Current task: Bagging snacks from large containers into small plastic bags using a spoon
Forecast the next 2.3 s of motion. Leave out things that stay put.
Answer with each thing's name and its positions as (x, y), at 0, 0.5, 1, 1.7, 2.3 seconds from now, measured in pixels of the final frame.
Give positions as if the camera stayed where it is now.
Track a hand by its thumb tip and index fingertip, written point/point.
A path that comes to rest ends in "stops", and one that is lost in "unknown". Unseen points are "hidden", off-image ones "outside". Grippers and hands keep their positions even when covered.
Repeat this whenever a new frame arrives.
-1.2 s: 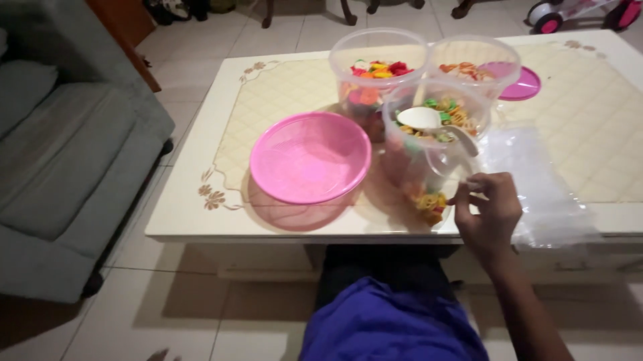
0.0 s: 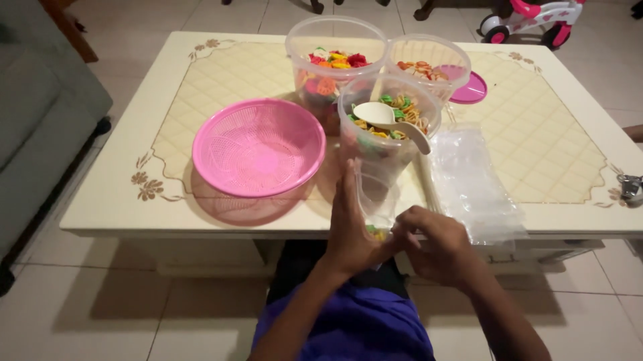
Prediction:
white plastic spoon: (390, 121) (392, 114) (424, 86) (391, 111) (400, 102)
small clear plastic bag with snacks: (377, 209) (367, 177) stops
left hand: (411, 233)/(350, 161) (399, 186)/(345, 136) (399, 197)/(334, 142) (398, 196)/(341, 146) (391, 193)/(343, 149)
right hand: (398, 228)/(396, 228) (415, 135)/(417, 132) (463, 130)/(440, 110) (412, 119)/(412, 131) (420, 116)/(417, 117)

